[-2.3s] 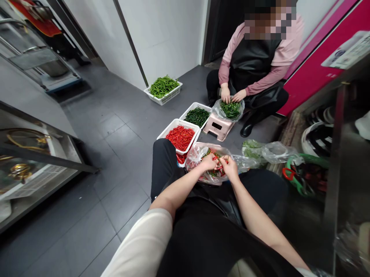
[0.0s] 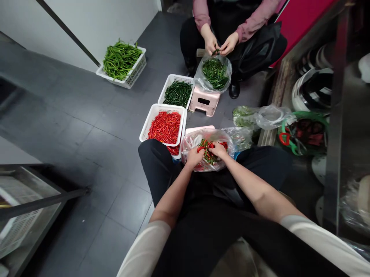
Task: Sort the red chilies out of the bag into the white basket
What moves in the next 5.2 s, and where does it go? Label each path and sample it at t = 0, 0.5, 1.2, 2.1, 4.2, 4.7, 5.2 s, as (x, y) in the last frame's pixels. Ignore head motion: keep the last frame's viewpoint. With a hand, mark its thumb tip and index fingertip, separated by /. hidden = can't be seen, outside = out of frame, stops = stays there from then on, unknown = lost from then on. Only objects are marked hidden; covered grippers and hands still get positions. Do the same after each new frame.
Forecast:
handful of red chilies: (199, 150) (205, 149) (206, 150) (204, 146) (194, 138) (165, 129) hidden
left hand: (202, 150)/(203, 153) (215, 148)/(210, 149) (217, 151)/(214, 153) (215, 149)/(211, 149) (198, 142)/(196, 140) (179, 134)/(169, 126) unknown
right hand: (208, 149)/(210, 148) (215, 150)/(214, 153) (216, 146)/(216, 148) (216, 141)/(211, 147) (211, 152)/(212, 152) (228, 146)/(229, 142) (221, 143)/(220, 137)

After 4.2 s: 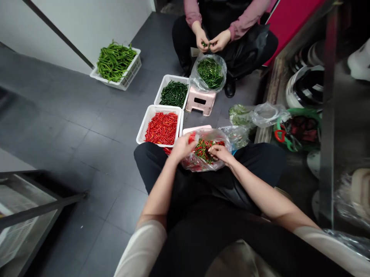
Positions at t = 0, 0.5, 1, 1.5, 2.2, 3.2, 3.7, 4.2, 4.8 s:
handful of red chilies: (191, 138) (163, 131) hidden hidden hidden hidden hidden hidden hidden
handful of red chilies: hidden hidden hidden hidden (205, 146) (205, 157) (201, 153) (196, 156) (184, 151)
left hand: (196, 143)/(193, 140) (176, 135)/(167, 127) unknown
right hand: (208, 151)/(210, 152) (226, 145)/(226, 141) (218, 143)/(217, 137) (202, 151)/(206, 146) (210, 150)/(208, 149) (211, 148)/(210, 149) (211, 146)/(212, 148) (201, 160)/(202, 165) (192, 144)/(200, 145)

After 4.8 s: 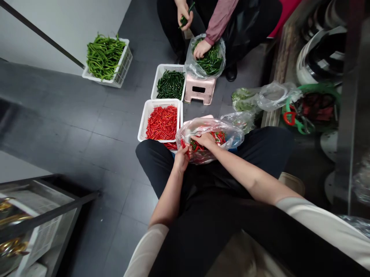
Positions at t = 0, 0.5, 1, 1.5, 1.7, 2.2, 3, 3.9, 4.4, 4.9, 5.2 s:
handful of red chilies: (184, 147) (189, 145) (203, 137) (200, 141) (208, 144) (200, 142) (200, 143) (185, 143) hidden hidden hidden
handful of red chilies: hidden hidden hidden hidden hidden hidden hidden (210, 142) (215, 141) (214, 147) (216, 146)
left hand: (190, 147)/(189, 146) (197, 143)/(195, 144) (211, 137)/(209, 137) (203, 140)/(203, 139) (212, 145)/(213, 143) (207, 142)/(208, 141) (205, 142)/(207, 142) (186, 137)/(189, 138) (191, 135)/(189, 137) (210, 147)/(209, 152) (204, 143)/(203, 148)
right hand: (192, 137)/(201, 137) (209, 142)/(209, 138) (208, 140)/(209, 143) (213, 132)/(211, 133) (210, 133)/(210, 134) (219, 126)/(218, 130) (209, 140)/(214, 144) (204, 145)/(204, 145) (212, 136)/(209, 139) (210, 140)/(211, 145) (212, 144)/(211, 139)

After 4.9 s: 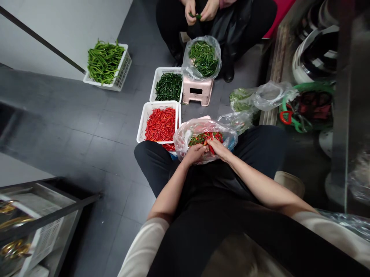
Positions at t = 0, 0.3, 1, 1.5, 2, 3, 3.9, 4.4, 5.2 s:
handful of red chilies: (210, 147) (212, 146) (214, 150) (212, 136) (211, 137) (208, 138) (208, 147) (210, 140) (195, 137)
left hand: (206, 147)/(206, 152) (200, 143)/(200, 148) (209, 150)/(207, 158) (199, 136)/(197, 127) (193, 136)/(194, 134) (199, 139)/(200, 137) unknown
right hand: (206, 141)/(207, 145) (208, 144)/(207, 140) (208, 146)/(210, 147) (206, 132)/(207, 133) unknown

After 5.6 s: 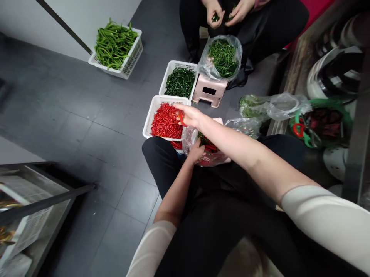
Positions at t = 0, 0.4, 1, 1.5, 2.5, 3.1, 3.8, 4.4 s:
clear plastic bag of red chilies: (207, 145) (207, 145) (207, 145) (207, 145) (207, 145) (207, 145) (217, 146) (214, 142)
left hand: (207, 147)/(206, 138) (212, 161)/(210, 164) (206, 147)/(207, 147) (216, 144)/(216, 143) (216, 133)/(218, 132) (215, 142)/(215, 146) (215, 160)/(215, 161) (215, 143)/(210, 142)
right hand: (175, 106)/(175, 108) (216, 150)/(215, 138) (222, 140)/(221, 140) (223, 138)/(220, 140) (218, 132)/(222, 138) (218, 139)/(217, 139) (225, 149)/(226, 147) (213, 143)/(218, 141)

